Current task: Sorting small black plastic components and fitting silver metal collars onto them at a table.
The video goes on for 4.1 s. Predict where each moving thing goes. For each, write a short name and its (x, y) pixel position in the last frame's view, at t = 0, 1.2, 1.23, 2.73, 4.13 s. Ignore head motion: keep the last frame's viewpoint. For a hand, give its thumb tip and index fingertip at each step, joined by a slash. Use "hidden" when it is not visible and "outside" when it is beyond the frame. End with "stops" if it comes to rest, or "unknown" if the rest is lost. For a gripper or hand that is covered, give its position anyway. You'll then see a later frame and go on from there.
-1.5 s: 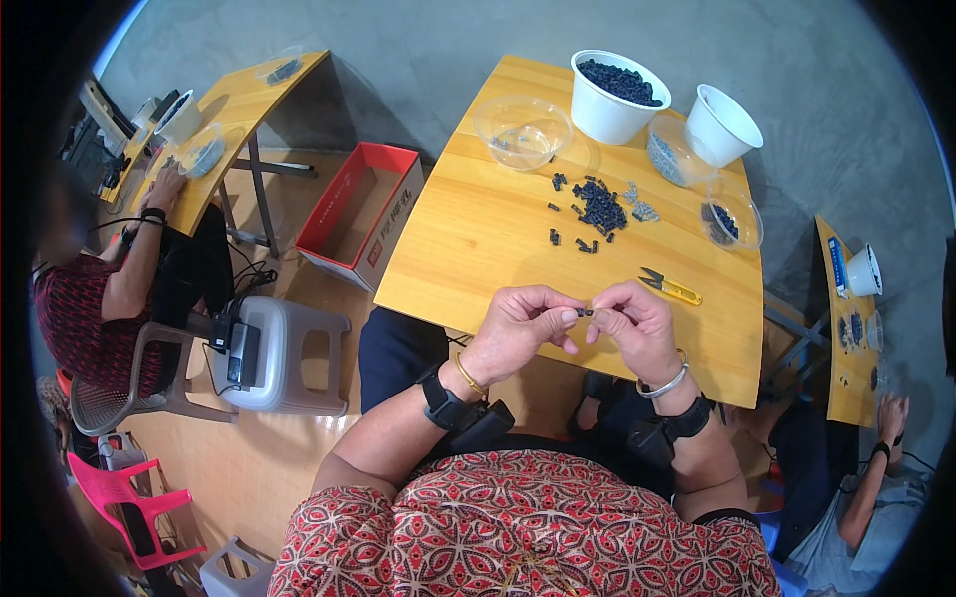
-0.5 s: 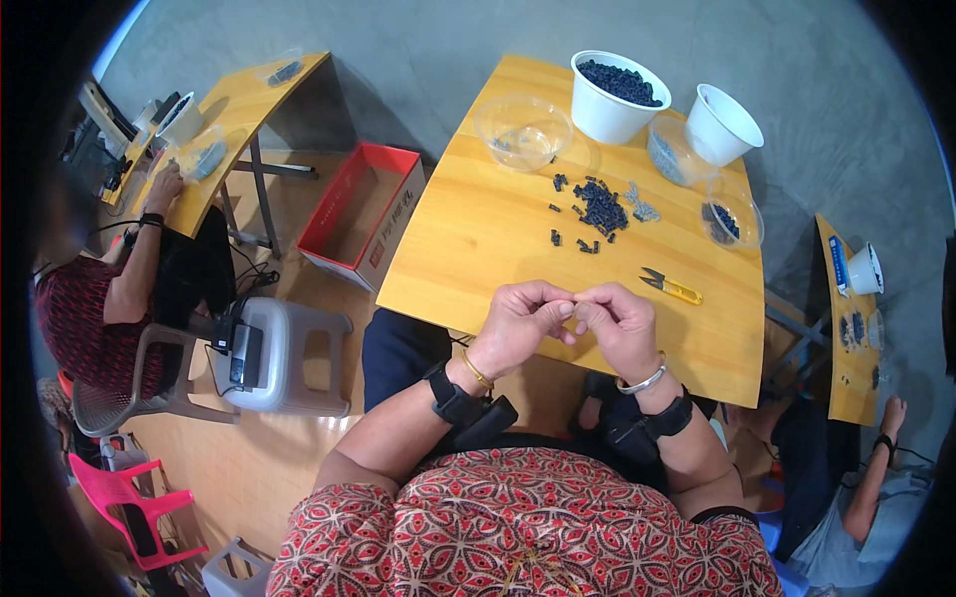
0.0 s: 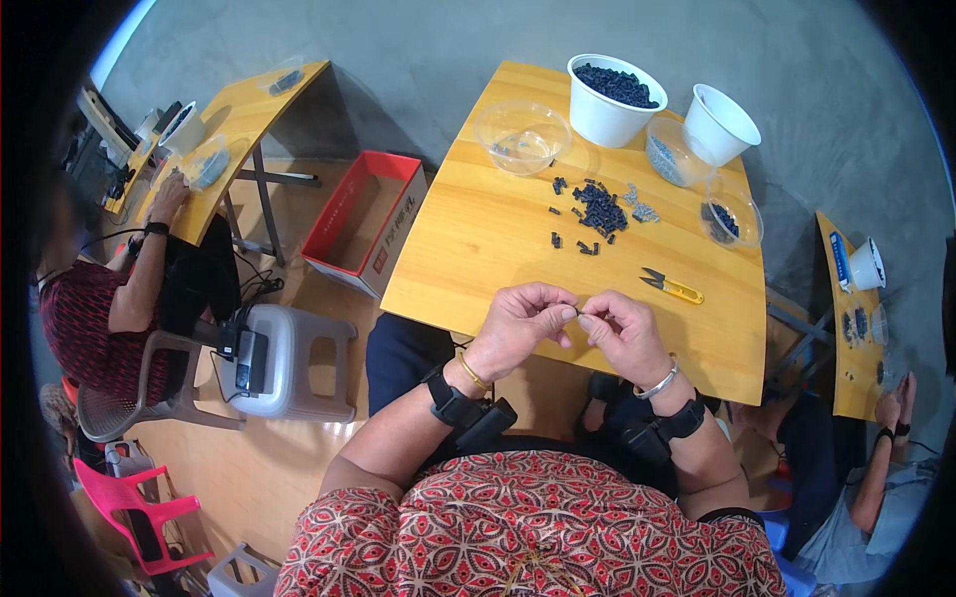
black plastic component assembly: (578, 310) hidden hidden (578, 289) (607, 294)
left hand: (567, 314)/(573, 308) (569, 324)/(567, 326) (568, 323)/(566, 326) (577, 294)/(580, 303) (578, 313)/(582, 316)
right hand: (583, 322)/(586, 319) (579, 283)/(570, 284) (579, 284)/(569, 284) (593, 307)/(590, 296) (614, 302)/(613, 295)

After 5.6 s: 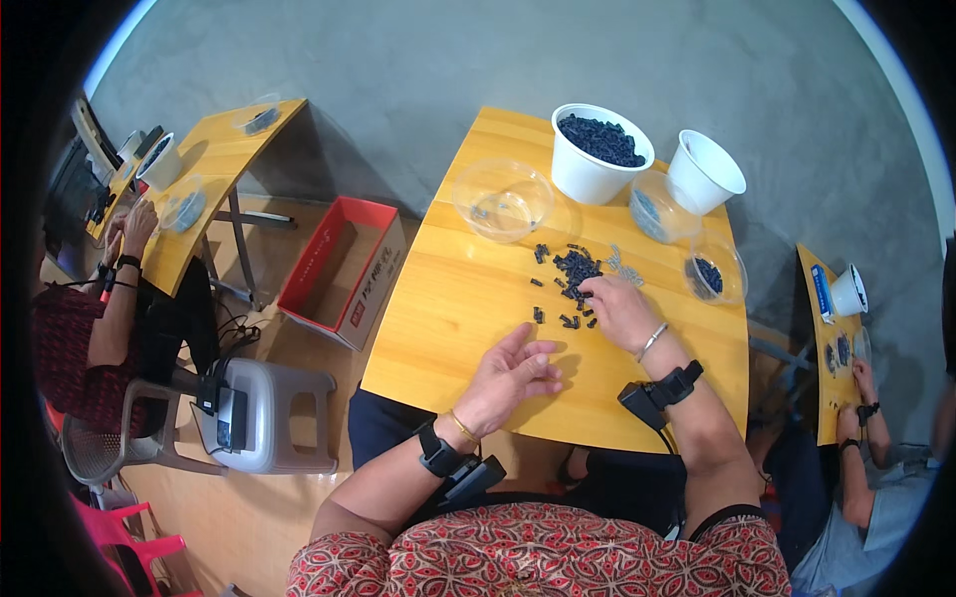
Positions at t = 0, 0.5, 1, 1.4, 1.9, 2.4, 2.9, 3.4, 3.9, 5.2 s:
small black plastic component: hidden hidden hidden hidden hidden (591, 315) (557, 384) (541, 359) (526, 349) (527, 344)
left hand: (538, 358)/(529, 327) (539, 354)/(537, 325) (539, 355)/(539, 327) (537, 351)/(537, 325) (539, 347)/(540, 328) (542, 351)/(551, 332) (549, 387)/(557, 390) (527, 362)/(539, 360) (517, 349)/(526, 331) (518, 342)/(527, 328)
right hand: (594, 303)/(587, 294) (592, 286)/(592, 284) (587, 289)/(589, 287) (584, 288)/(584, 285) (576, 288)/(570, 286) (598, 322)/(601, 318) (594, 367)/(597, 362) (606, 316)/(612, 313) (646, 305)/(643, 292) (609, 302)/(605, 299)

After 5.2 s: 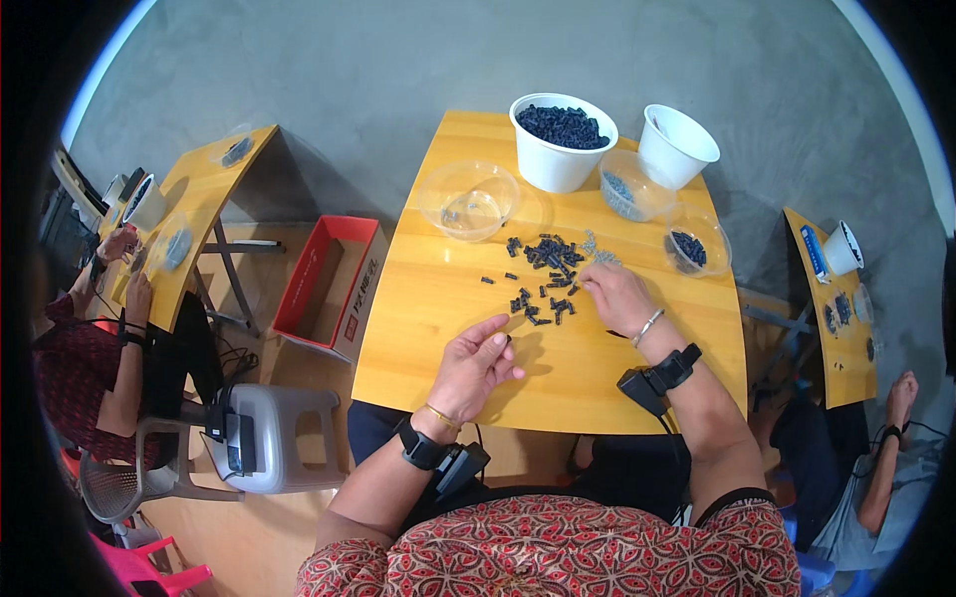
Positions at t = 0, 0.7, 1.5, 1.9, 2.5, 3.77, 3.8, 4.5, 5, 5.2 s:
small black plastic component: (508, 339) (512, 340) (552, 375) (557, 376) (544, 377) (541, 369) (542, 369) (530, 372) (514, 360) (513, 354)
silver metal collar: hidden hidden (603, 354) (598, 351) (571, 370) (546, 369) (547, 368) hidden hidden hidden
left hand: (498, 338)/(507, 322) (503, 340)/(514, 335) (539, 378)/(557, 368) (540, 376)/(560, 369) (523, 369)/(546, 375) (528, 361)/(544, 372) (527, 360)/(543, 371) (522, 366)/(529, 376) (501, 358)/(515, 358) (499, 356)/(517, 352)
right hand: (588, 288)/(585, 285) (586, 282)/(584, 277) (605, 360)/(598, 348) (606, 351)/(595, 343) (576, 378)/(574, 367) (561, 381)/(556, 355) (561, 383)/(558, 350) (525, 415)/(533, 354) (564, 319)/(556, 313) (561, 320)/(556, 315)

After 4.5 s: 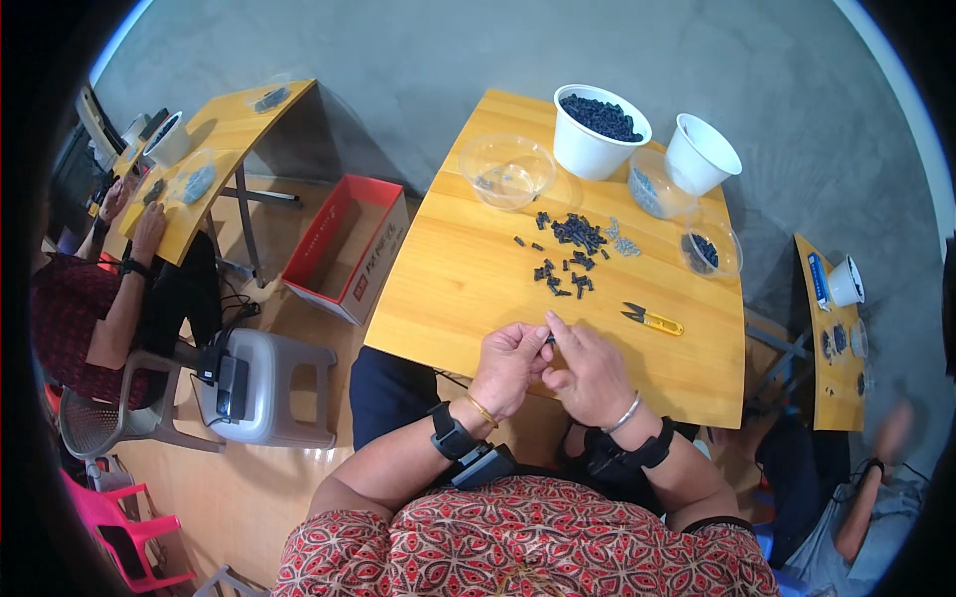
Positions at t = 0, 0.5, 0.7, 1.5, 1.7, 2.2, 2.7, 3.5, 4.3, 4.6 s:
small black plastic component: (548, 337) (533, 325) (533, 318) (553, 336) (555, 338) (558, 341) (544, 334) hidden hidden hidden
small black plastic insert: hidden hidden (569, 290) (567, 337) (566, 340) (563, 342) (552, 335) hidden hidden hidden
left hand: (540, 332)/(545, 343) (522, 322)/(535, 324) (520, 318)/(537, 317) (538, 332)/(556, 334) (541, 334)/(559, 336) (548, 343)/(560, 338) (533, 330)/(544, 333) (557, 351)/(561, 343) (544, 362)/(544, 364) (541, 364)/(541, 367)
right hand: (541, 378)/(554, 320) (582, 296)/(576, 289) (579, 296)/(576, 291) (573, 342)/(574, 338) (571, 344)/(574, 341) (569, 344)/(574, 345) (569, 337)/(568, 332) (571, 357)/(571, 354) (554, 308)/(543, 303) (551, 314)/(544, 320)

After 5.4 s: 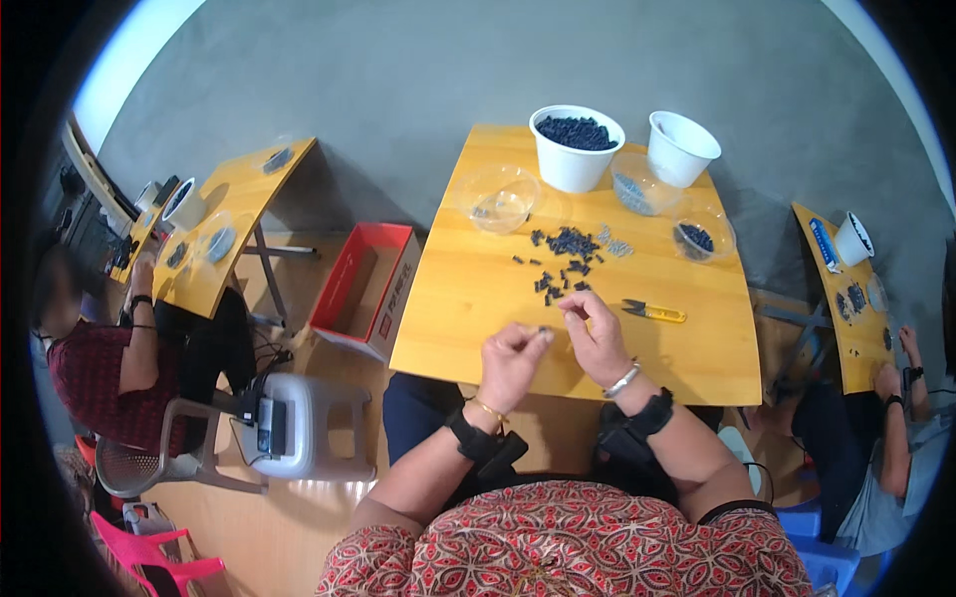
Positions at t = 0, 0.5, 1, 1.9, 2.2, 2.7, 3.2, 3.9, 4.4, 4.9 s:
small black plastic component: (542, 331) (568, 328) (581, 326) hidden hidden hidden hidden hidden hidden hidden
left hand: (547, 343)/(544, 345) (555, 335)/(564, 336) (566, 335)/(571, 332) (508, 317)/(496, 302) (514, 315)/(503, 299) (525, 321)/(534, 313) (538, 338)/(546, 341) (540, 334)/(551, 328) (540, 338)/(555, 324) (536, 336)/(545, 326)
right hand: (569, 320)/(566, 312) (580, 334)/(579, 325) (592, 328)/(588, 318) (582, 253)/(584, 253) (576, 255)/(578, 253) (580, 270)/(584, 267) (603, 297)/(606, 295) (595, 301)/(596, 299) (590, 316)/(581, 313) (590, 304)/(590, 299)

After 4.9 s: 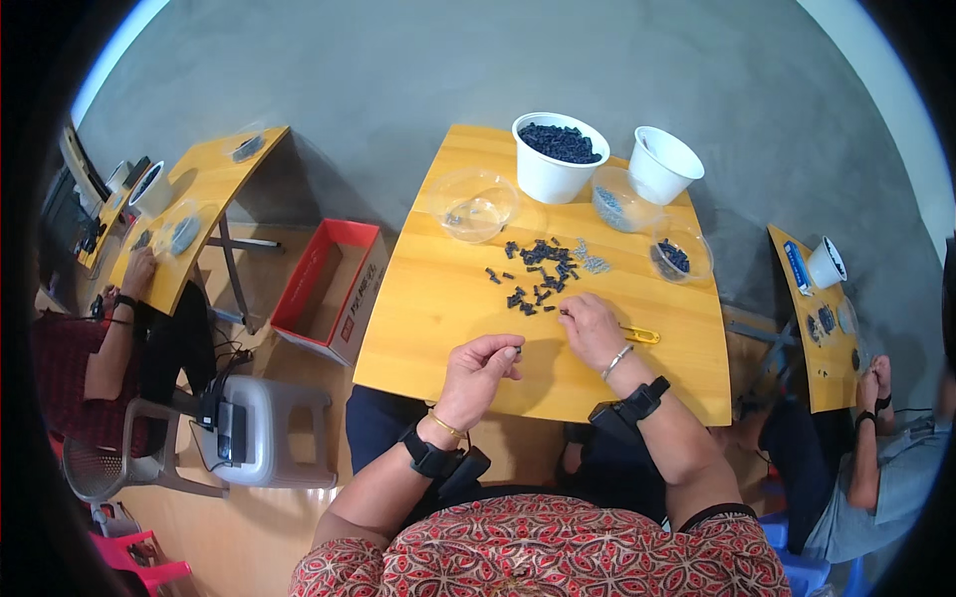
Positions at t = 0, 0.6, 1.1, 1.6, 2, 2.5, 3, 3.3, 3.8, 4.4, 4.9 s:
small black plastic component: (517, 351) (516, 346) (525, 348) (545, 359) stops
silver metal collar: hidden hidden (596, 303) (597, 336) (595, 346) (589, 353) (581, 350) (568, 351) (576, 335) (575, 341) (564, 355)
left hand: (510, 354)/(520, 345) (508, 352)/(515, 343) (514, 353)/(525, 342) (533, 364)/(547, 352) stops
right hand: (565, 321)/(565, 316) (599, 279)/(599, 278) (597, 305)/(596, 303) (601, 339)/(592, 330) (602, 349)/(589, 340) (598, 356)/(594, 353) (584, 358)/(580, 347) (572, 351)/(566, 347) (581, 338)/(575, 331) (579, 346)/(577, 337) (566, 358)/(568, 349)

